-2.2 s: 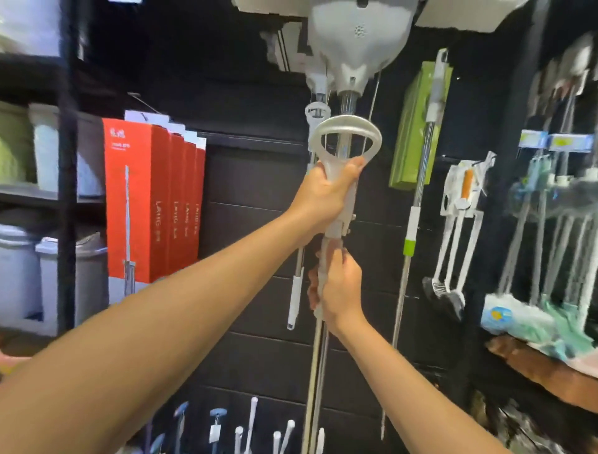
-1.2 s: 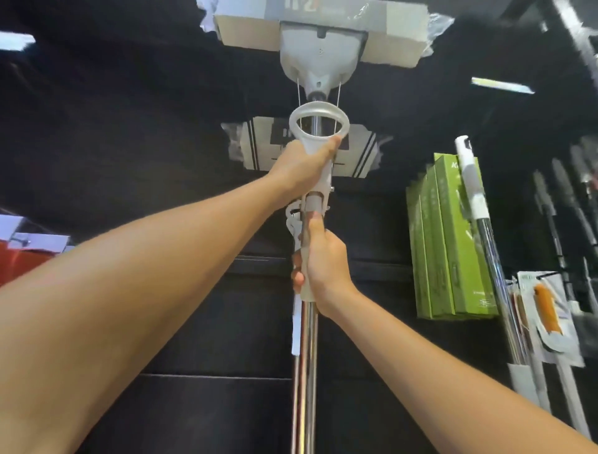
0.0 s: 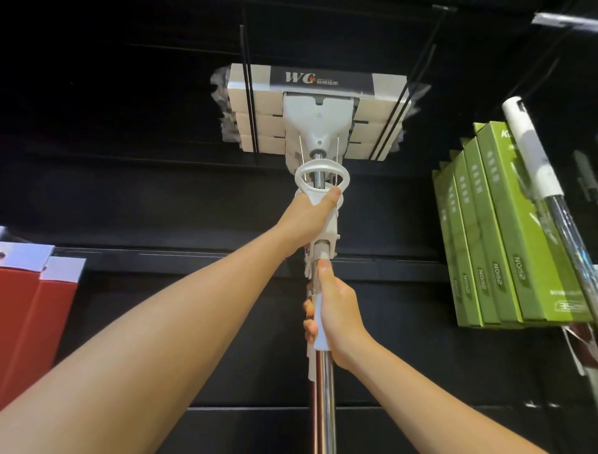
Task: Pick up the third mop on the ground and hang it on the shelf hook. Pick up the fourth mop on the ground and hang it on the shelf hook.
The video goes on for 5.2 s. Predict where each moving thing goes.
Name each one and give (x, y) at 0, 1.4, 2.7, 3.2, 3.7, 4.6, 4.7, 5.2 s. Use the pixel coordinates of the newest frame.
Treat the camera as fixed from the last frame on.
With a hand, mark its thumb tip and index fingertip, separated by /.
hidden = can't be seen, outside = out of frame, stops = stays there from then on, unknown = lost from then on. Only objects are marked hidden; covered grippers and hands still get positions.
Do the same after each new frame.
left hand: (335, 187)/(327, 195) (336, 192)/(324, 193) outside/(352, 419) unknown
right hand: (321, 259)/(302, 280) (320, 263)/(304, 282) outside unknown

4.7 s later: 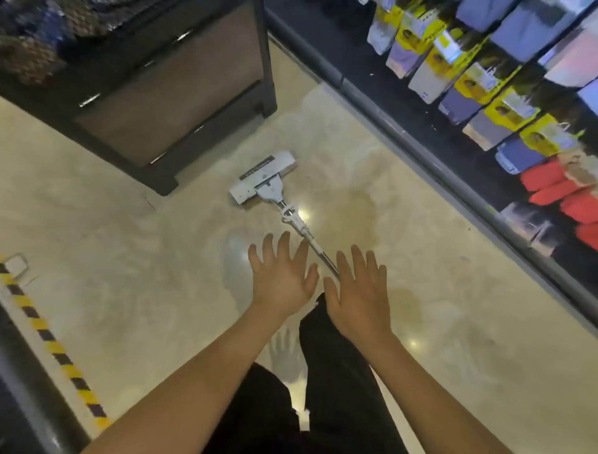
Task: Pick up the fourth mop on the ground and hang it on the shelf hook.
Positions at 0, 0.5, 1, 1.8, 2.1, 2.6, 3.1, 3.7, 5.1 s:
white sponge mop with steel pole: (303, 229) (303, 229) (304, 229) (315, 214) (325, 184) (304, 151) hidden hidden hidden
left hand: (310, 268)/(297, 256) (303, 228)/(300, 217) (303, 217)/(300, 220) (307, 188)/(309, 206) (302, 143)/(308, 156) (240, 61)/(269, 89) unknown
right hand: (330, 278)/(341, 262) (323, 232)/(329, 231) (310, 244)/(317, 240) (324, 221)/(330, 236) (335, 195)/(345, 211) (335, 177)/(330, 194) unknown

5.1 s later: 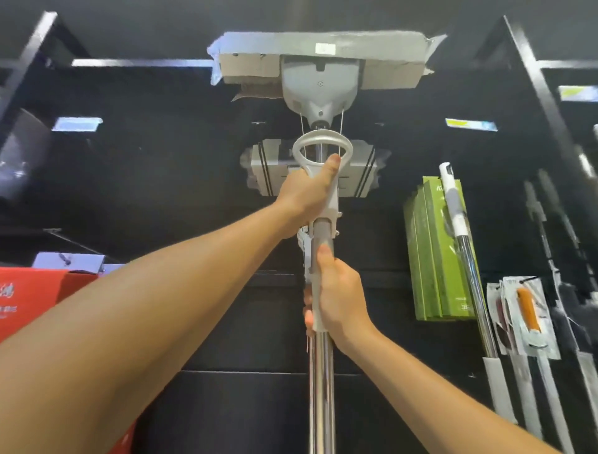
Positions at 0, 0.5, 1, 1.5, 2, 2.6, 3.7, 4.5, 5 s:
white sponge mop with steel pole: (322, 225) (315, 223) (320, 253) (316, 260) (316, 260) (319, 259) (317, 262) (313, 267) (312, 268)
left hand: (337, 153)/(331, 188) (323, 173)/(319, 195) (327, 209)/(323, 224) (321, 216)/(321, 227) (319, 216)/(318, 227) (323, 215)/(321, 223) (320, 219)/(316, 222) (322, 234)/(313, 232) (317, 276)/(301, 279)
right hand: (321, 242)/(308, 275) (307, 240)/(296, 257) (316, 268)/(304, 282) (313, 275)/(303, 286) (313, 275)/(304, 288) (316, 273)/(306, 282) (314, 276)/(304, 286) (306, 283)/(302, 292) (300, 318)/(314, 322)

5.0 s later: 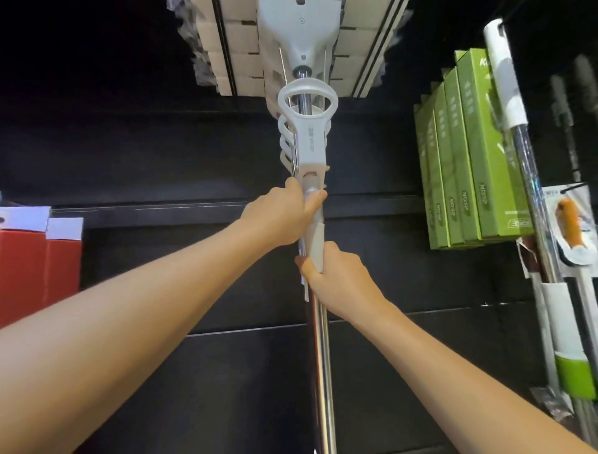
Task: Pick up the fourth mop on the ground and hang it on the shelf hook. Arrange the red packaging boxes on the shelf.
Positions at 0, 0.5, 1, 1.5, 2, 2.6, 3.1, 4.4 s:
white sponge mop with steel pole: (312, 180) (321, 182) (332, 188) (332, 188) (332, 188) (315, 343) (316, 353) (316, 355)
left hand: (320, 191)/(293, 200) (325, 301)/(300, 299) outside outside outside/(303, 446) (351, 453)/(331, 433) (338, 450)/(326, 436) outside
right hand: (298, 254)/(316, 259) (321, 339)/(334, 345) outside outside outside (323, 444)/(322, 420) (323, 445)/(322, 422) outside

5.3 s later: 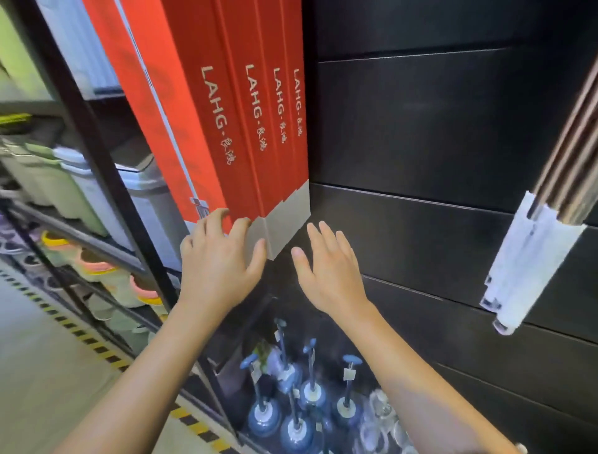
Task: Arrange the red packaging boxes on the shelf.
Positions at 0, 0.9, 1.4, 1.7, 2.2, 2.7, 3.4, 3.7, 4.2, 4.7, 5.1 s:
row of tall red LAHG boxes: (229, 103) (230, 74) (219, 62) (222, 57) (226, 56) (221, 57) (220, 61) (221, 63) stops
left hand: (261, 243)/(243, 228) (238, 151)/(172, 113) (223, 107)/(156, 45) (224, 104)/(167, 38) (246, 111)/(168, 39) (248, 136)/(189, 91) (243, 138)/(179, 78) (246, 147)/(184, 92) (247, 153)/(185, 98) (241, 182)/(195, 131) (240, 179)/(197, 135)
right hand: (299, 247)/(312, 224) (286, 146)/(301, 130) (283, 95)/(297, 72) (282, 86)/(298, 68) (281, 91)/(298, 72) (269, 110)/(292, 83) (266, 118)/(287, 93) (270, 132)/(292, 105) (269, 134)/(291, 110) (276, 159)/(297, 137) (282, 157)/(294, 144)

